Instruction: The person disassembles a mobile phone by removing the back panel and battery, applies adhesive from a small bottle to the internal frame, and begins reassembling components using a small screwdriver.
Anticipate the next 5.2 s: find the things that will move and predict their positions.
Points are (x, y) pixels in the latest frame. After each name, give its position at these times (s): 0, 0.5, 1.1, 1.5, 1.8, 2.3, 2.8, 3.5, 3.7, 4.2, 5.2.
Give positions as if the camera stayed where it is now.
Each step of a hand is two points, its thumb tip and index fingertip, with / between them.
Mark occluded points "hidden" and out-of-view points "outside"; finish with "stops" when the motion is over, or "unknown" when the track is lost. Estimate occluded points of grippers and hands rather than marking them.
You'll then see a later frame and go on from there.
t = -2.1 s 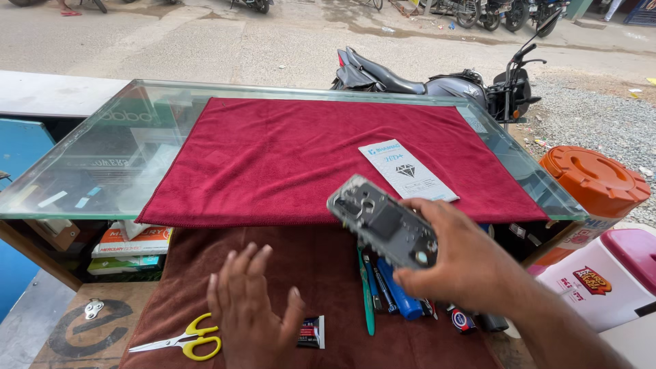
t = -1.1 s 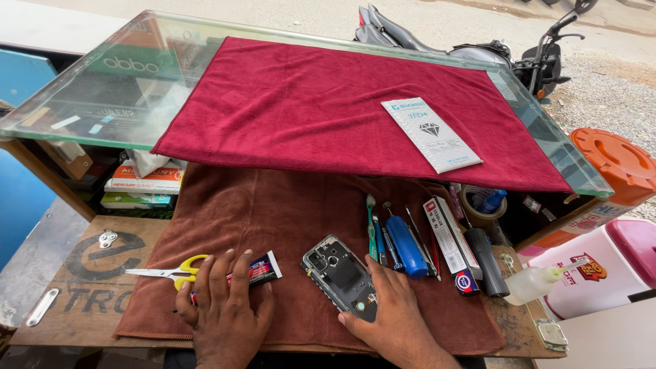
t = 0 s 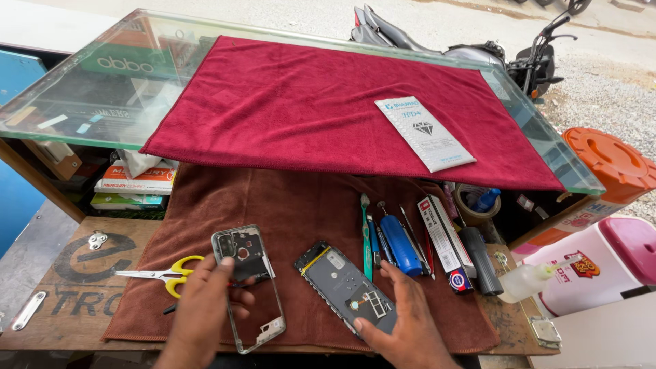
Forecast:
phone inner frame: (248, 288) (250, 289) (249, 264) (204, 251) (186, 248) (184, 253) (183, 255) (176, 259) stops
grey phone back cover: (350, 291) (352, 293) (350, 287) (318, 267) (279, 258) (276, 259) (279, 248) (282, 247) (294, 227) (287, 277) (322, 293)
phone body with battery: (330, 287) (335, 282) (339, 299) (346, 293) (352, 288) stops
red and blue glue tube: (184, 301) (175, 273) (185, 273) (172, 274) (149, 273) (136, 275) stops
SIM card tray: (376, 304) (377, 303) (374, 290) (342, 274) (299, 263) (282, 285) (288, 290) stops
left hand: (229, 258)/(242, 258) (238, 267)/(208, 254) (297, 306)/(269, 258) (228, 285)/(185, 243) (208, 278)/(160, 241) (232, 285)/(201, 252) (242, 290)/(220, 257) (257, 283)/(238, 250) (264, 254)/(230, 229) (240, 258)/(284, 243) (277, 270)/(328, 251)
right hand: (359, 322)/(388, 258) (364, 340)/(386, 270) (361, 327)/(384, 261) (326, 305)/(347, 244) (284, 295)/(302, 241) (295, 288)/(292, 247) (302, 279)/(295, 259) (303, 263)/(300, 263) (310, 255)/(309, 245) (395, 240)/(407, 226) (565, 265)/(562, 256)

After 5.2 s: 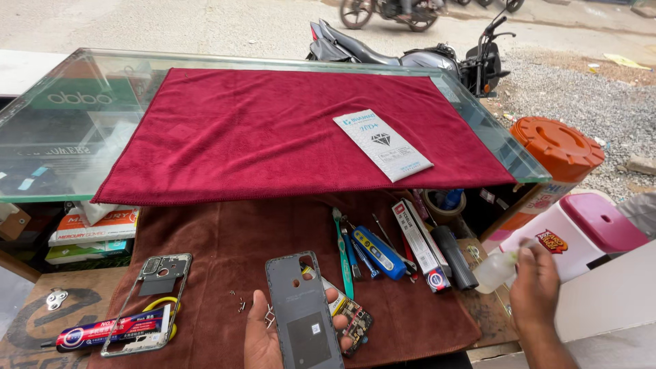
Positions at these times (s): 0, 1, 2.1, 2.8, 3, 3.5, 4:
grey phone back cover: (303, 313) (305, 312) (246, 295) (248, 295) (258, 293) (291, 298) (352, 321)
needle-tip squeeze bottle: (496, 271) (396, 296) (396, 296) (396, 296) (396, 296) (402, 279) (360, 328)
dark grey electric screwdriver: (454, 257) (454, 257) (388, 315) (301, 237) (286, 253) stops
left hand: (255, 296)/(305, 270) (270, 294)/(316, 276) (180, 286)/(244, 251) (185, 283)/(247, 248) (212, 287)/(257, 247) (246, 278)/(313, 265) (283, 283)/(354, 286)
right hand: (529, 251)/(526, 242) (436, 253)/(414, 245) (382, 338)/(406, 321) (295, 269)/(310, 254) (350, 287)/(370, 262) (390, 289)/(410, 255) (364, 346)/(359, 300)

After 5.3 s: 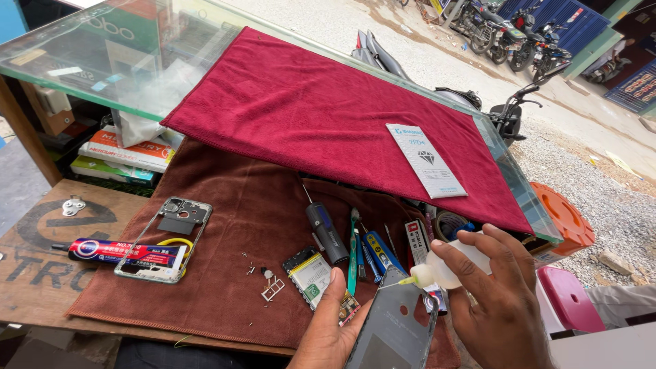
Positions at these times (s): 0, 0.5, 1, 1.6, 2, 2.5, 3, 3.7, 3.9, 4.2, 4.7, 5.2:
grey phone back cover: (395, 330) (393, 329) (381, 320) (371, 316) (368, 313) (358, 310) (352, 310) (343, 306) (343, 303) (340, 299) (322, 289) (317, 288)
needle-tip squeeze bottle: (451, 265) (468, 257) (481, 265) (491, 277) (477, 289) (467, 309) (457, 326) (448, 343) (446, 345) (439, 344) (435, 344) (406, 358)
left hand: (330, 267)/(355, 276) (329, 269)/(357, 289) (317, 261)/(395, 284) (311, 261)/(383, 279) (312, 257)/(387, 278) (308, 248)/(378, 270) (300, 251)/(373, 268) (293, 242)/(361, 266) (285, 246)/(365, 265) (274, 249)/(348, 253) (252, 258)/(321, 239) (246, 263)/(308, 235)
right hand: (453, 284)/(437, 246) (464, 275)/(453, 234) (481, 288)/(469, 244) (488, 299)/(478, 256) (474, 311)/(462, 267) (457, 326)/(447, 288) (449, 341)/(439, 307) (428, 359)/(428, 325) (427, 361)/(429, 324) (426, 356)/(424, 322) (416, 353)/(427, 317) (402, 358)/(397, 328)

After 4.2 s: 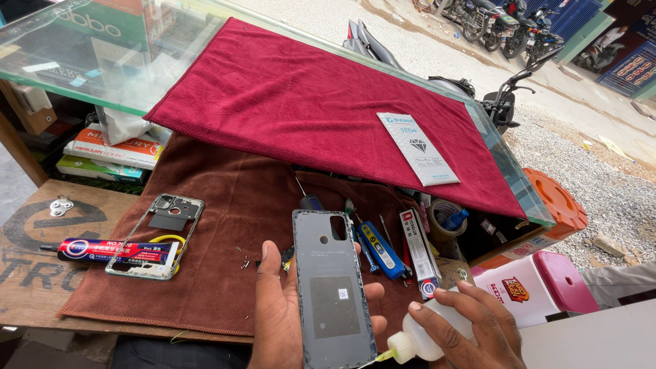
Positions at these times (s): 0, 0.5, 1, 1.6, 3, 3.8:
grey phone back cover: (332, 290) (313, 281) (308, 280) (275, 266) (239, 242) (267, 250)
needle-tip squeeze bottle: (430, 331) (425, 332) (397, 346) (418, 318) (490, 304) (490, 304)
dark grey electric screwdriver: (311, 204) (311, 204) (311, 204) (311, 204) (321, 194) (471, 277)
left hand: (264, 243)/(339, 244) (241, 253)/(311, 231) (234, 258)/(298, 228) (188, 254)/(271, 214) (132, 205)/(237, 178) (178, 208)/(274, 191)
right hand: (420, 343)/(416, 310) (410, 341)/(419, 305) (396, 347)/(390, 317) (407, 338)/(424, 302) (307, 214)/(323, 202) (421, 297)/(374, 285)

